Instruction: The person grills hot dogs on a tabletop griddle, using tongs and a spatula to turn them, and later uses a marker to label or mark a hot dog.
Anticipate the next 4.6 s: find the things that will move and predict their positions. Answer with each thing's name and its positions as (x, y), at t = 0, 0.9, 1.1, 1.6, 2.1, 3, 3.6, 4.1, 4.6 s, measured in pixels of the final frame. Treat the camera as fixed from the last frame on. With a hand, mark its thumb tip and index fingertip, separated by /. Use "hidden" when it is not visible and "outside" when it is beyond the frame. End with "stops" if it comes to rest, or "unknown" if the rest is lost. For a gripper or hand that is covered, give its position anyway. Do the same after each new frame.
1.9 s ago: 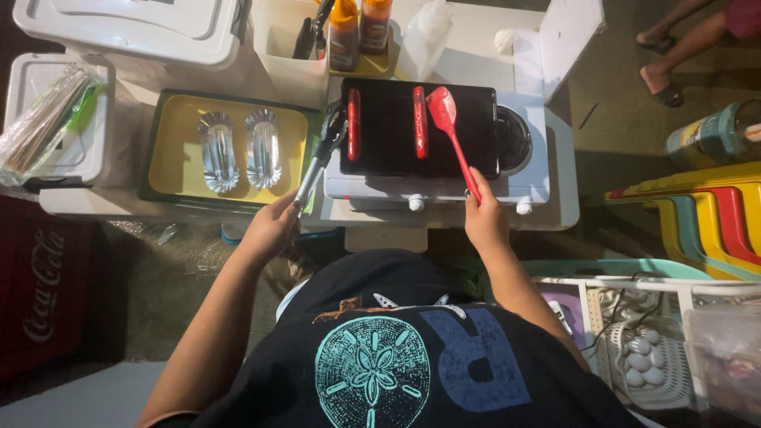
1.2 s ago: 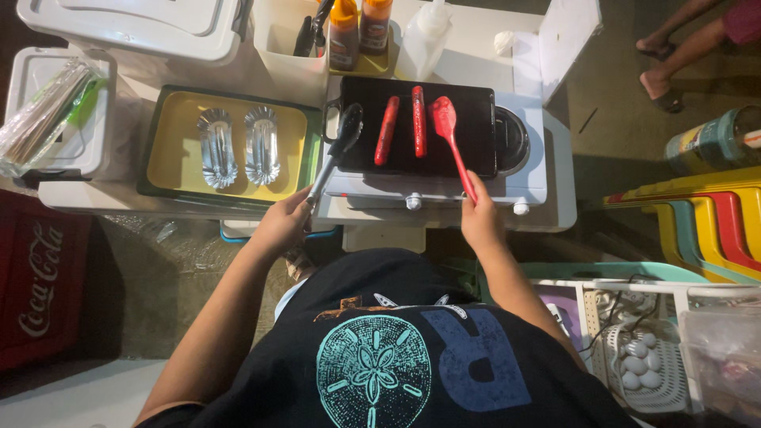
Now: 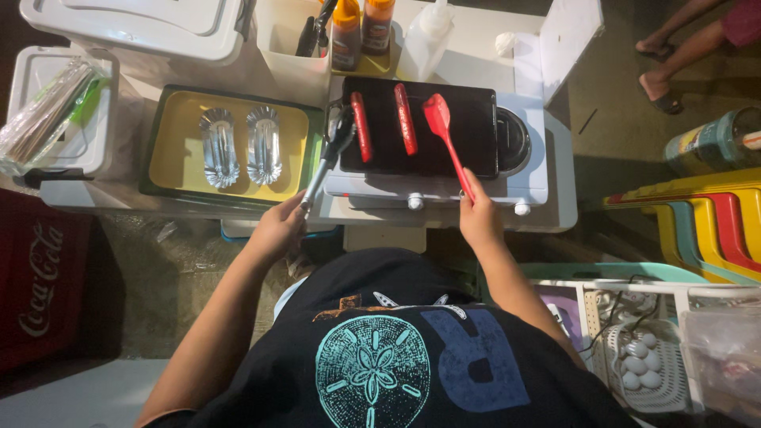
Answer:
black-tipped metal tongs: (328, 158) (341, 153) (338, 155) (346, 153) (357, 152) (347, 152) (341, 157) (339, 154) (331, 144)
red silicone spatula: (447, 139) (441, 143) (437, 144) (436, 143) (438, 140) (420, 162) (426, 112) (429, 124) (457, 139)
red hot dog: (361, 127) (376, 127) (371, 128) (387, 132) (385, 141) (378, 125) stops
red hot dog: (405, 119) (402, 121) (402, 121) (402, 121) (402, 121) (392, 120) stops
left hand: (305, 207)/(309, 191) (316, 199)/(321, 183) (314, 200)/(318, 185) (321, 202)/(328, 185) (330, 198)/(337, 181) (325, 199)/(328, 183) (318, 202)/(322, 186) (317, 200)/(320, 184) (312, 195)/(316, 176)
right hand: (463, 193)/(467, 166) (458, 196)/(461, 170) (456, 198)/(458, 172) (456, 198)/(458, 172) (457, 198)/(460, 171) (444, 219)/(445, 190) (459, 149)/(447, 126) (459, 172)/(456, 147) (472, 196)/(478, 173)

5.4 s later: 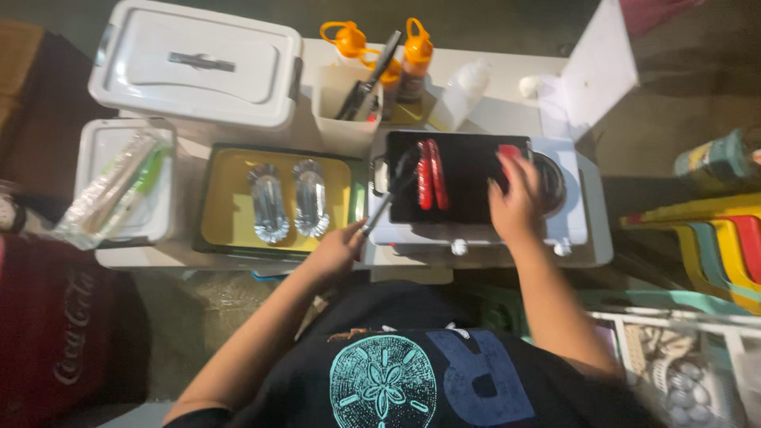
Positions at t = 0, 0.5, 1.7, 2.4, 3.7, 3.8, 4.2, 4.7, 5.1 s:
black-tipped metal tongs: (390, 195) (380, 201) (372, 200) (384, 202) (384, 196) (389, 195) stops
red silicone spatula: (511, 158) hidden (549, 171) stops
small black-handled knife: hidden hidden hidden hidden (419, 93) (463, 103) (490, 144) (475, 140) (464, 141)
right hand: (494, 185)/(504, 157) (345, 92)/(346, 88) (353, 112)/(348, 104) (365, 120)/(360, 115) (449, 124)/(431, 109) (480, 138)/(463, 114) (497, 138)/(494, 137) (478, 132)/(481, 133) (464, 135)/(466, 132)

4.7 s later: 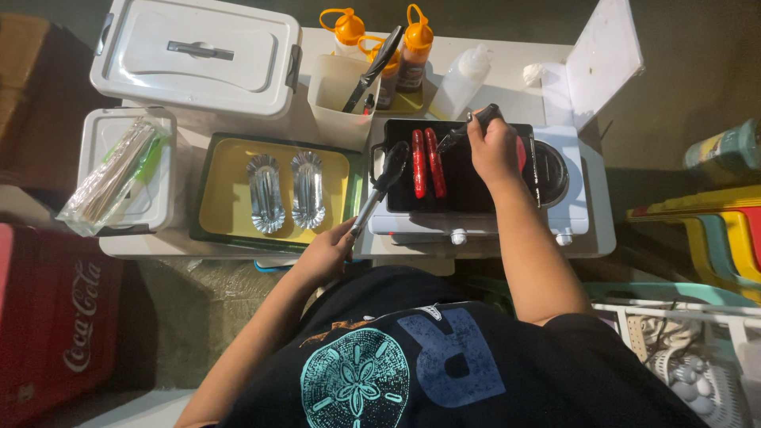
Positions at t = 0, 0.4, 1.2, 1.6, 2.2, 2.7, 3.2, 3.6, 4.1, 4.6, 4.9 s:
black-tipped metal tongs: (379, 190) (378, 189) (379, 187) (380, 187) (381, 189) (405, 177) (390, 163) (394, 163) (393, 164) (391, 163) (384, 159)
small black-handled knife: (467, 128) (456, 129) (456, 131) (463, 145) (459, 152) (456, 151) (475, 124) (459, 115) (458, 117) (446, 122) (460, 112)
left hand: (353, 235)/(354, 218) (352, 235)/(353, 216) (351, 232)/(353, 213) (354, 232)/(356, 214) (353, 234)/(357, 215) (378, 211)/(379, 193) (366, 205)/(367, 187) (370, 202)/(370, 186) (370, 204)/(369, 186) (368, 204)/(367, 186) (361, 202)/(362, 185)
right hand: (470, 120)/(475, 121) (456, 123)/(459, 119) (455, 127)/(456, 128) (464, 137)/(465, 139) (459, 148)/(460, 150) (453, 153)/(454, 152) (478, 119)/(478, 118) (462, 110)/(463, 108) (456, 114)/(457, 114) (444, 119)/(445, 119) (462, 107)/(463, 106)

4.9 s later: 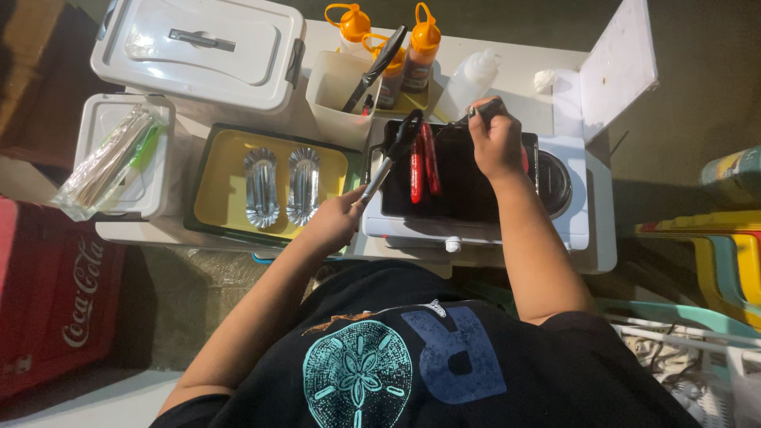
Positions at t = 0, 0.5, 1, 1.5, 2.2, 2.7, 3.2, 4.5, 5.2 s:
black-tipped metal tongs: (389, 160) (378, 170) (381, 175) (381, 175) (383, 172) (383, 173) (384, 174) (391, 181) (361, 183)
red hot dog: (416, 170) (416, 170) (416, 170) (416, 170) (416, 170) (416, 170) (416, 170) (411, 178) (393, 172)
small black-handled knife: (470, 118) (450, 126) (441, 132) (437, 131) (448, 141) (448, 160) (441, 166) (447, 173) (440, 187)
left hand: (363, 202)/(365, 186) (353, 210)/(355, 193) (357, 213)/(357, 198) (356, 212)/(357, 197) (357, 210)/(360, 192) (358, 212)/(360, 194) (358, 213)/(360, 195) (361, 219)/(364, 201) (333, 227)/(340, 208)
right hand: (471, 113)/(472, 112) (450, 121)/(451, 122) (443, 125)/(444, 125) (438, 127)/(439, 127) (449, 137)/(449, 136) (451, 154)/(452, 157) (440, 163)/(443, 166) (448, 170)/(449, 169) (451, 197)/(442, 189)

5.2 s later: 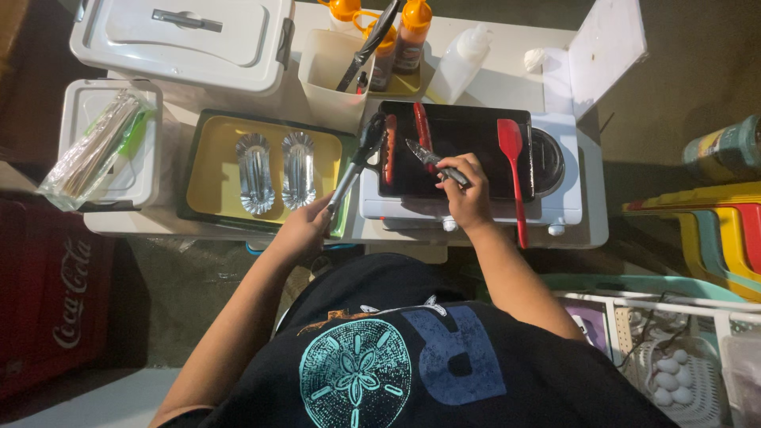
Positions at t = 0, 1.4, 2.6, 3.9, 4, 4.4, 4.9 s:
black-tipped metal tongs: (356, 164) (361, 168) (360, 164) (357, 163) (356, 161) (366, 176) (365, 177)
red hot dog: (389, 150) (391, 147) (389, 145) (384, 144) (385, 143) (400, 137) (396, 137)
small black-handled knife: (436, 164) (430, 95) (403, 95) (396, 109) (396, 107) (418, 111) (418, 115)
left hand: (329, 210)/(335, 191) (335, 213)/(340, 196) (335, 212)/(339, 194) (333, 209)/(337, 193) (331, 210)/(335, 193) (332, 226)/(338, 206) (334, 226)/(341, 203)
right hand: (448, 175)/(439, 167) (443, 89)/(446, 65) (408, 92)/(401, 71) (402, 111)/(395, 91) (404, 109)/(396, 89) (428, 107)/(423, 87) (434, 115)/(433, 97)

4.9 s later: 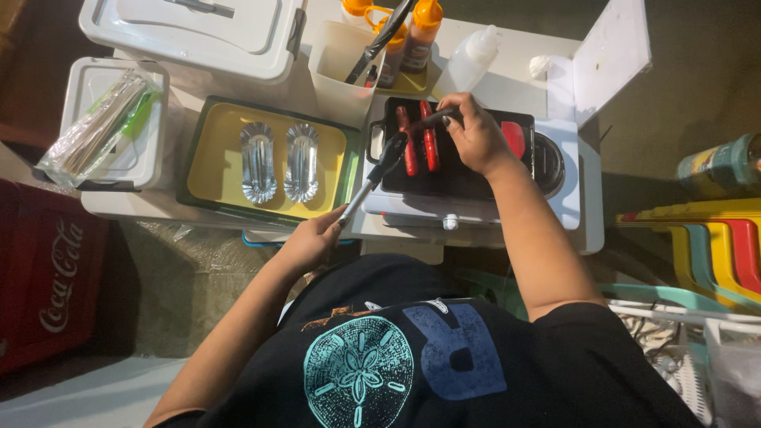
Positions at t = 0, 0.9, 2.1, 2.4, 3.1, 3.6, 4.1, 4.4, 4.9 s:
black-tipped metal tongs: (372, 180) (377, 178) (365, 168) (380, 172) (381, 160) (409, 162) (389, 171) stops
red hot dog: (429, 137) (429, 137) (429, 137) (429, 137) (429, 137) (476, 163) (459, 167) (458, 160) (453, 147)
small black-handled knife: (430, 120) (433, 132) (428, 137) (434, 137) (485, 131) (490, 148) (471, 155) (476, 128) (452, 116)
left hand: (338, 227)/(346, 204) (346, 223)/(352, 203) (338, 218)/(341, 199) (345, 214)/(353, 195) (350, 205)/(355, 185) (381, 199)/(383, 182) (359, 212)/(362, 192) stops
right hand: (446, 121)/(446, 104) (441, 127)/(439, 107) (437, 134)/(436, 117) (447, 137)/(446, 122) (502, 128)/(506, 120) (506, 146)/(513, 140) (492, 155)/(497, 146) (492, 121)/(498, 107) (462, 112)/(464, 93)

